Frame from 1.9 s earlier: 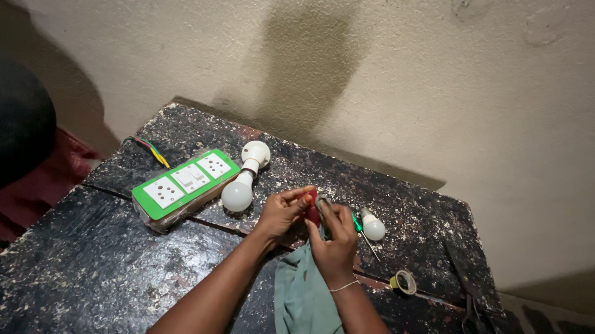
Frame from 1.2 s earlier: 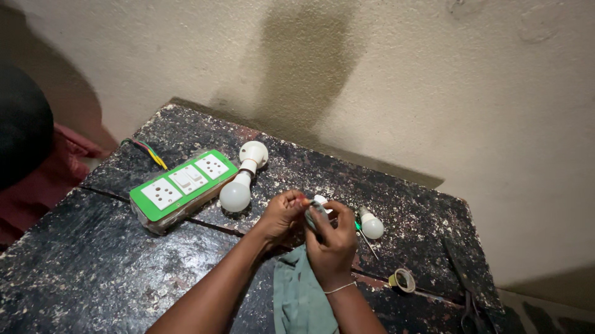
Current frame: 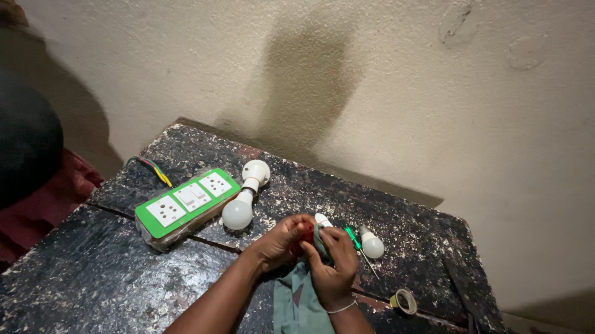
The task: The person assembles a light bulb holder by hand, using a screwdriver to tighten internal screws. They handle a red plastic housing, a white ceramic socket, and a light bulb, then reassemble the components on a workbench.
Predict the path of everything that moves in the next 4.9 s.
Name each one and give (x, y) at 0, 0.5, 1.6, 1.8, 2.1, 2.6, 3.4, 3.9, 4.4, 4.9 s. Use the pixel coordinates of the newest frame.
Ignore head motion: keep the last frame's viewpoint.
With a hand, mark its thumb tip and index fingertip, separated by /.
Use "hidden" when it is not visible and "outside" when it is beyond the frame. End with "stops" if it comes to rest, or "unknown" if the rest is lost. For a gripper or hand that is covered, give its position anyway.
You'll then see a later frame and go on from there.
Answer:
red bulb holder body with socket: (304, 234) (298, 228) (291, 229) (290, 230) (291, 227) (288, 224) (303, 248) (285, 230) (288, 235) (284, 226)
green-handled screwdriver: (360, 248) (360, 248) (360, 248) (360, 248) (360, 248) (360, 248) (360, 248) (332, 235) (331, 221) (315, 249)
left hand: (303, 226)/(313, 226) (308, 229)/(311, 227) (297, 208)/(292, 225) (298, 208)/(294, 226) (297, 207)/(295, 226) (291, 203)/(292, 216) (316, 232)/(314, 241) (292, 208)/(291, 223) (297, 218)/(298, 226) (285, 208)/(290, 209)
right hand: (304, 244)/(319, 231) (309, 244)/(316, 230) (307, 242)/(306, 233) (311, 246)/(306, 237) (313, 245)/(308, 234) (320, 237)/(324, 242) (345, 229)/(344, 227) (343, 242)/(348, 228) (338, 234)/(341, 213) (323, 256)/(338, 260)

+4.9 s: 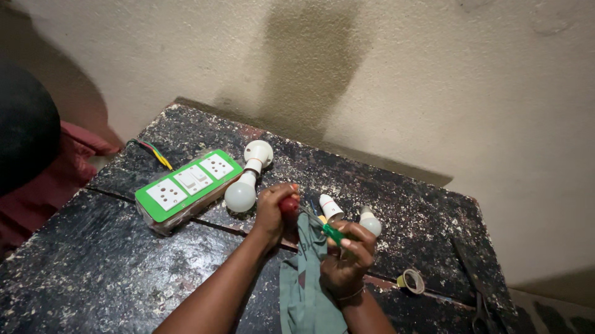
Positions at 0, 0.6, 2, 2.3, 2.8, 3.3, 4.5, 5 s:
green-handled screwdriver: (326, 228) (331, 231) (315, 249) (316, 248) (330, 232) (336, 234) (328, 241) (321, 240)
right hand: (330, 236)/(345, 240) (334, 239)/(351, 240) (309, 264)/(323, 273) (311, 261)/(321, 270) (329, 238)/(342, 232) (326, 238)/(355, 240) (320, 244)/(338, 253) (315, 241)/(333, 252)

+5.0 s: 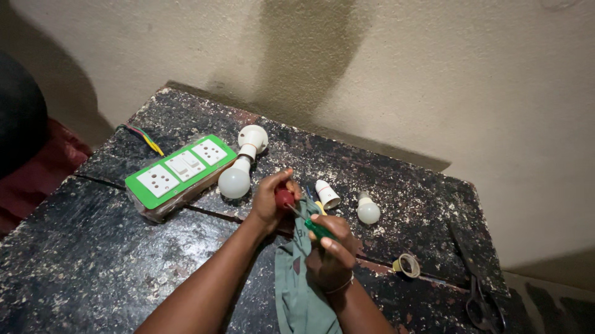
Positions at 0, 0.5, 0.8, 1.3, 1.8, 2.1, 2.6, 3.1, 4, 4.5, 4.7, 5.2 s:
red bulb holder body with socket: (284, 199) (285, 197) (286, 198) (288, 195) (283, 192) (283, 191) (284, 192) (285, 193) (294, 194) (280, 188) (277, 189) (299, 187)
green-handled screwdriver: (311, 225) (310, 218) (319, 215) (318, 219) (316, 219) (313, 221) (299, 234) (307, 219) (338, 207) (353, 202) (334, 208) (313, 219)
left hand: (287, 170)/(289, 186) (286, 172)/(288, 186) (287, 172)/(289, 187) (288, 171)/(296, 160) (281, 172)/(290, 163) (280, 172)/(290, 164) (282, 173)/(289, 165) (280, 174)/(289, 166) (290, 176)/(299, 170) (268, 168)/(284, 166) (265, 168)/(283, 164) (290, 174)/(296, 169)
right hand: (310, 228)/(327, 239) (311, 225)/(325, 226) (317, 220)/(335, 216) (315, 224)/(331, 226) (312, 225)/(327, 230) (308, 222)/(319, 232) (288, 239)/(294, 239) (304, 226)/(307, 228) (330, 209)/(347, 201) (347, 193)/(359, 194) (322, 200)/(332, 204) (324, 207)/(330, 212)

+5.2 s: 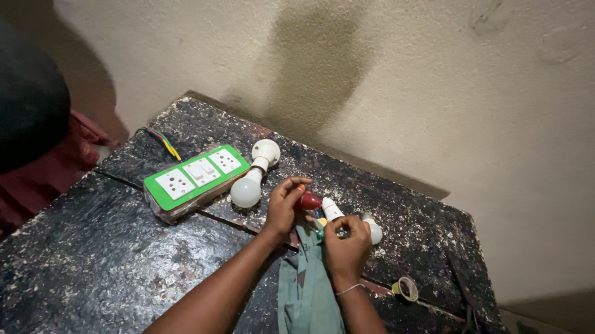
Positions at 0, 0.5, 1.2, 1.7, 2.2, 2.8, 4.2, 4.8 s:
red bulb holder body with socket: (309, 201) (323, 219) (324, 230) (318, 216) (316, 212) (318, 215) (312, 213) (317, 216)
left hand: (301, 189)/(307, 184) (314, 199)/(313, 202) (321, 201)/(326, 215) (307, 191)/(316, 199) (305, 188)/(314, 196) (306, 190)/(317, 197) (301, 188)/(312, 196) (306, 188)/(317, 197)
right hand: (332, 223)/(338, 228) (318, 221)/(320, 226) (311, 227)/(325, 219) (315, 217)/(320, 205) (316, 216)/(319, 204) (311, 220)/(318, 205) stops

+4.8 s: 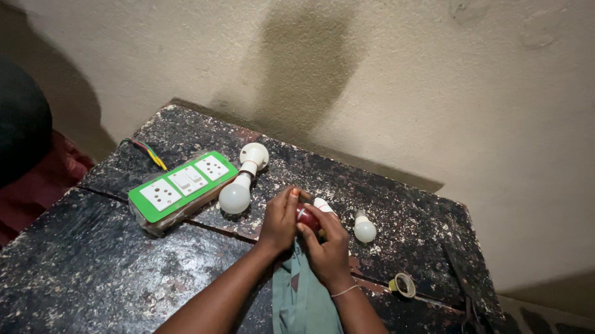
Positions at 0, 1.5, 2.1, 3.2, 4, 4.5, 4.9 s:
left hand: (294, 191)/(306, 198) (293, 190)/(303, 197) (297, 193)/(298, 207) stops
right hand: (300, 226)/(306, 206) (300, 222)/(308, 205) (296, 228)/(302, 210) (301, 230)/(296, 210) (298, 229)/(294, 211) (295, 226)/(301, 206) (295, 226)/(305, 201)

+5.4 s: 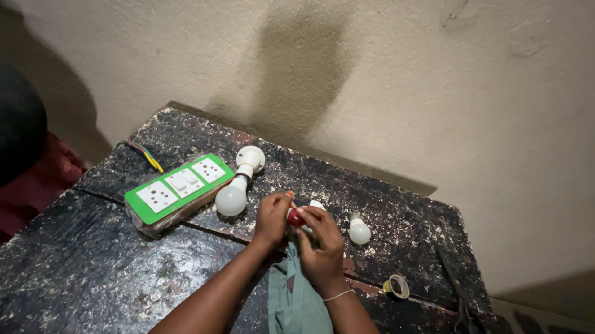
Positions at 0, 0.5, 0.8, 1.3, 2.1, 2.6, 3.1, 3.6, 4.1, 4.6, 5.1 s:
red bulb holder body with socket: (296, 217) (296, 217) (295, 211) (311, 209) (329, 213) (313, 218) (312, 220) (310, 224) (317, 235) stops
red plastic holder ring: hidden hidden (276, 205) (273, 202) hidden hidden (263, 212) stops
left hand: (289, 192)/(293, 208) (287, 191)/(294, 206) (271, 187)/(280, 199) (261, 181)/(279, 192) (284, 198)/(279, 194) (307, 204)/(295, 213) (302, 205)/(296, 217) (299, 203)/(293, 220) (307, 210)/(300, 228) (306, 208)/(299, 225) (311, 215)/(303, 229)
right hand: (296, 229)/(297, 209) (299, 229)/(300, 211) (307, 225)/(305, 213) (313, 217)/(315, 204) (346, 214)/(335, 206) (316, 220)/(314, 212) (309, 221)/(307, 216) (304, 227)/(306, 231) (307, 227)/(315, 237) (309, 228)/(315, 237) (312, 227)/(323, 242)

